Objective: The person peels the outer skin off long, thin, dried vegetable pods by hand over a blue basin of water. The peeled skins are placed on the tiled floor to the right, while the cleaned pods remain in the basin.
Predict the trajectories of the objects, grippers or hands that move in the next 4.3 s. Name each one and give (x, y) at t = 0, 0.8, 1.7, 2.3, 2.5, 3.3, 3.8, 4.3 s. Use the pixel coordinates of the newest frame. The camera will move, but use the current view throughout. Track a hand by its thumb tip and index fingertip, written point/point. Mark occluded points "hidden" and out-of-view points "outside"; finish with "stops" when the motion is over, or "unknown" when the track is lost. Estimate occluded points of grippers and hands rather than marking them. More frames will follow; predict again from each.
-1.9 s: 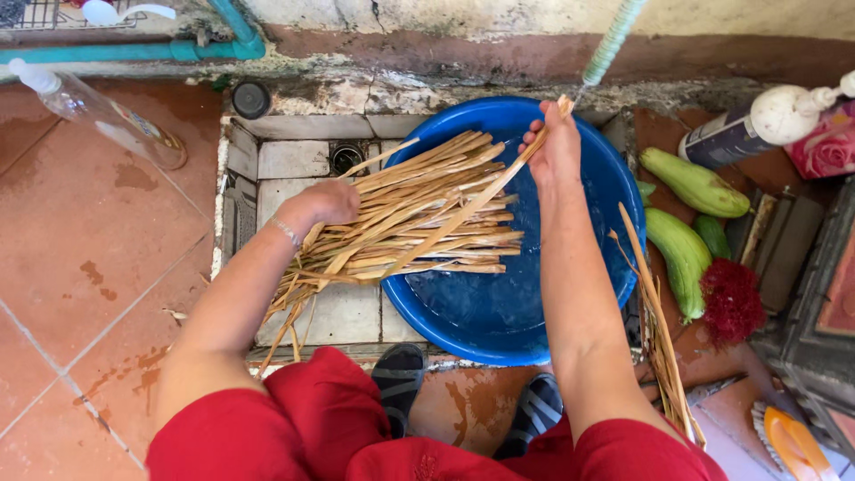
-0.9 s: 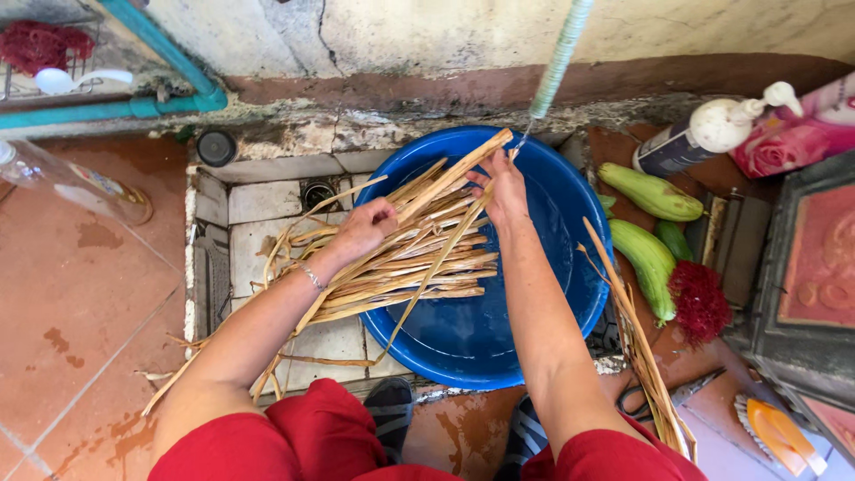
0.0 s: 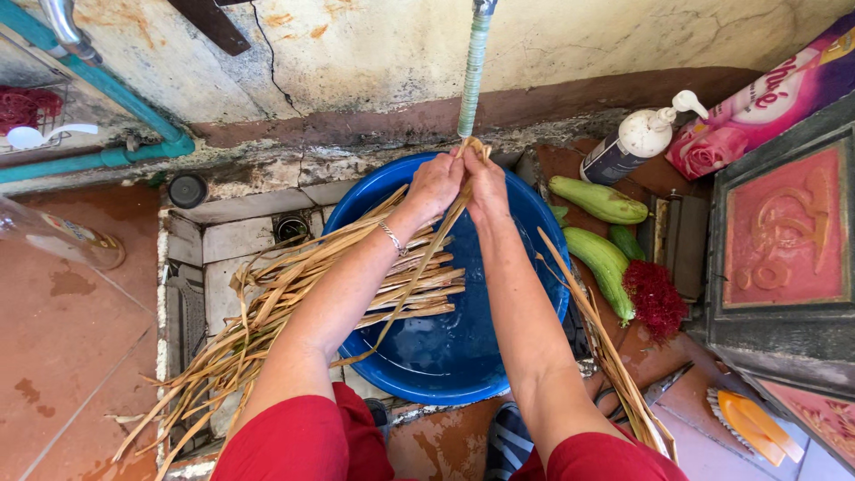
bunch of long dried tan stalks: (427, 254) (403, 247) (423, 278) (438, 280) (422, 270) (442, 309) (419, 264) (426, 249)
left hand: (462, 154)/(458, 166) (430, 212)/(434, 234) (390, 312)/(391, 338) (342, 347)/(337, 371) (327, 331)/(315, 350) (380, 223)/(377, 221) (411, 237)/(410, 226) (460, 163)/(457, 169)
right hand: (466, 134)/(453, 134) (467, 128)/(456, 132) (530, 152)/(524, 147) (578, 171)/(570, 169) (556, 159)/(544, 166) (449, 188)/(451, 206) (450, 154)/(449, 156) (465, 135)/(448, 139)

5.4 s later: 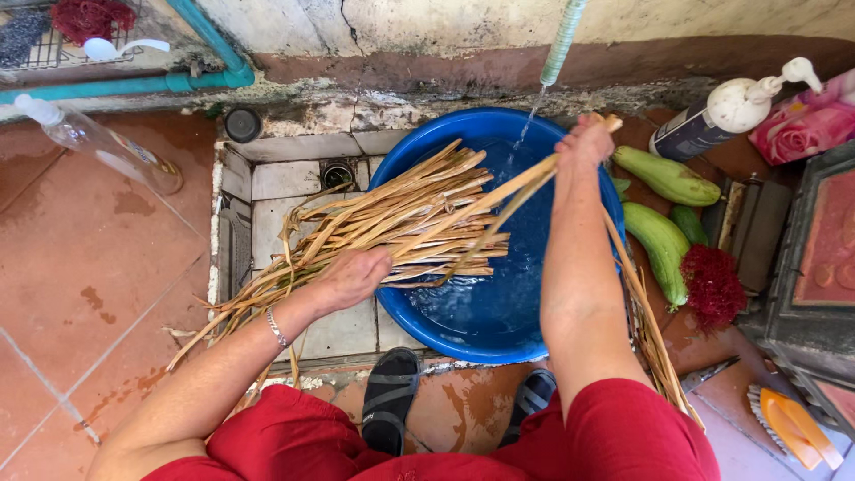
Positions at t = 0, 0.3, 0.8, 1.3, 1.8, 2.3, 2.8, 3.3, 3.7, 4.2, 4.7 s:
bunch of long dried tan stalks: (474, 210) (458, 222) (468, 229) (467, 213) (481, 202) (467, 206) (475, 192) (462, 206) (496, 212) (547, 195) (507, 263)
left hand: (390, 261)/(382, 269) (351, 260)/(358, 253) (397, 193)/(397, 190) (464, 170)/(467, 166) (523, 123)/(512, 127) (499, 139)/(498, 161) (465, 195)/(466, 217) (413, 250)/(413, 265) (380, 290)/(376, 298) (409, 298)/(413, 272) (477, 319)/(488, 282)
right hand: (593, 108)/(584, 112) (522, 108)/(515, 126) (518, 133)/(513, 158) (503, 122)/(501, 128) (536, 104)/(520, 99) (527, 82)/(514, 91) (548, 84)/(538, 90) (582, 96)/(569, 97) (657, 109)/(649, 107) (647, 106)/(664, 100) (513, 244)/(526, 229)

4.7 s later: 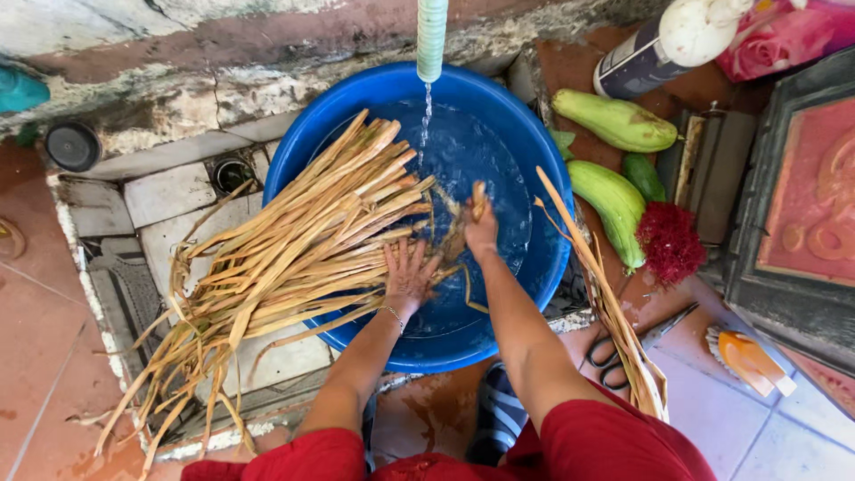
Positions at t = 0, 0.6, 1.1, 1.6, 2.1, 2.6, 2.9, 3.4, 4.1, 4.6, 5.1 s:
bunch of long dried tan stalks: (452, 243) (474, 217) (673, 205) (641, 356) (604, 339) (623, 337) (601, 413) stops
bunch of long dried tan stalks: hidden hidden hidden hidden hidden hidden (316, 225) (345, 239) (355, 221) (340, 224) (363, 244)
left hand: (437, 289)/(443, 247) (423, 239)/(427, 207) (363, 219)/(363, 200) (319, 221)/(329, 192) (309, 221)/(315, 193) (330, 241)/(326, 208) (352, 208)/(349, 191) (401, 167)/(412, 164) (416, 104)/(425, 130) (377, 166)/(383, 187) (344, 271)/(345, 283)
right hand: (463, 202)/(474, 182) (493, 108)/(497, 89) outside/(851, 137) (730, 458)/(716, 454) (661, 460)/(652, 454) (642, 377)/(637, 379) (538, 299)/(543, 278) (404, 131)/(389, 125) (417, 40)/(405, 50) (424, 32)/(408, 38) (507, 66)/(495, 63)

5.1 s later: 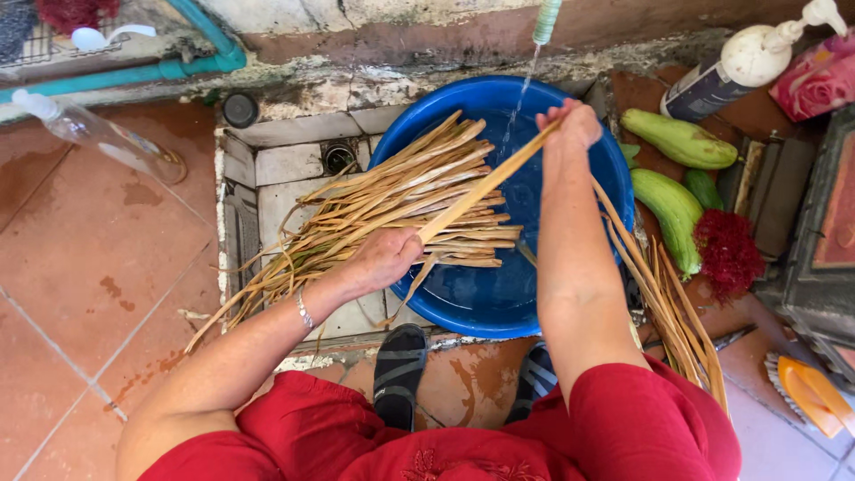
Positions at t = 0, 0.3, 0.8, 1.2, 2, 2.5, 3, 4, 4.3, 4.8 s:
bunch of long dried tan stalks: (434, 227) (431, 229) (409, 228) (418, 237) (431, 266) (425, 236) (447, 204) (425, 216) (439, 221) (449, 249)
left hand: (418, 241)/(415, 255) (387, 265)/(380, 273) (306, 293)/(307, 298) (295, 291)/(305, 286) (421, 187)/(420, 190) (433, 213)/(437, 198) (515, 86)/(513, 88) (352, 252)/(350, 256) (323, 263)/(334, 247) (432, 191)/(430, 187)
right hand: (582, 97)/(572, 93) (592, 88)/(589, 85) (596, 100)/(590, 96) (524, 83)/(512, 81) (511, 128)/(501, 143) (503, 101)/(499, 96) (531, 57)/(514, 55) (541, 59)/(528, 71) (532, 68)/(517, 76) (520, 122)/(519, 128)

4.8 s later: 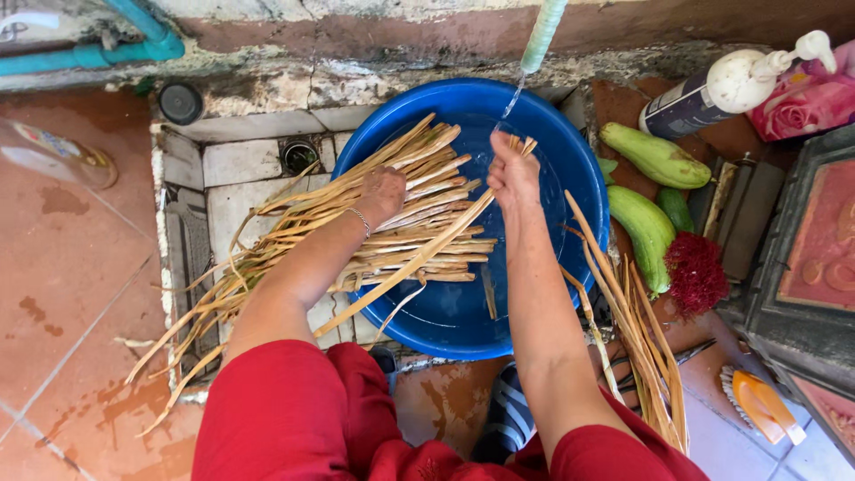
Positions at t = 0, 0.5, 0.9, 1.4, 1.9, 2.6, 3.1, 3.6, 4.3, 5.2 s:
bunch of long dried tan stalks: (421, 257) (412, 235) (416, 229) (419, 230) (408, 223) (416, 216) (426, 239) (428, 263) (425, 221) (406, 205)
left hand: (403, 191)/(401, 185) (421, 180)/(422, 184) (485, 113)/(488, 115) (478, 128)/(475, 152) (422, 199)/(422, 222) (307, 298)/(304, 306) (364, 204)/(363, 209) (404, 177)/(402, 175) (486, 110)/(485, 120) (382, 221)/(375, 234)
right hand: (496, 125)/(495, 131) (495, 104)/(486, 108) (497, 86)/(483, 80) (493, 82)/(473, 96) (523, 79)/(508, 87) (533, 70)/(523, 90) (512, 97)/(499, 104) (481, 135)/(476, 145) (499, 92)/(489, 88) (515, 59)/(504, 61)

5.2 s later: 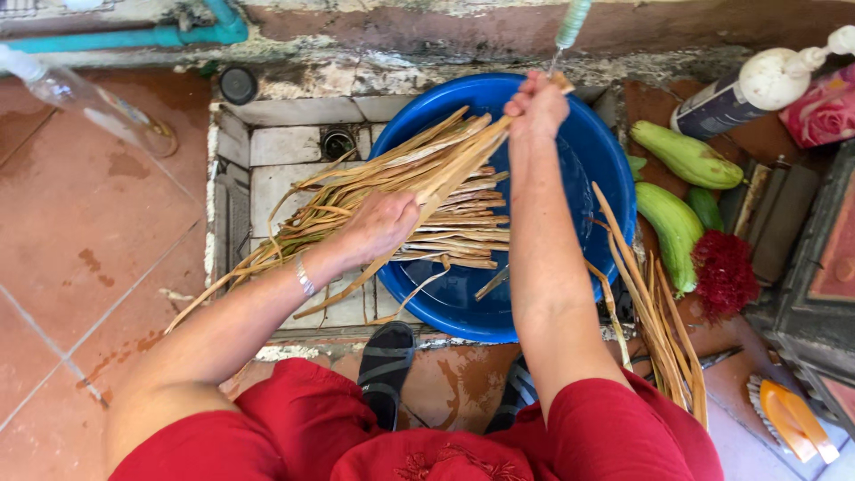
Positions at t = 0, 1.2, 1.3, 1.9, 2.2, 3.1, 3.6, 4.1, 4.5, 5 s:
bunch of long dried tan stalks: (434, 194) (463, 233) (464, 235) (454, 212) (462, 206) (446, 207) (430, 208) (453, 196) (444, 204) (445, 211)
left hand: (412, 205)/(404, 218) (427, 172)/(427, 163) (431, 166)/(432, 157) (500, 108)/(500, 132) (535, 100)/(525, 124) (515, 121)/(506, 147) (474, 148)/(478, 171) (461, 187)/(467, 209) (414, 236)/(420, 256) (368, 299)/(374, 318)
right hand: (549, 61)/(538, 62) (531, 119)/(511, 130) (529, 124)/(512, 135) (526, 84)/(514, 80) (542, 72)/(523, 78) (530, 62)/(515, 72) (517, 59)/(504, 69) (545, 68)/(534, 65) (543, 74)/(529, 75) (552, 87)/(545, 87)

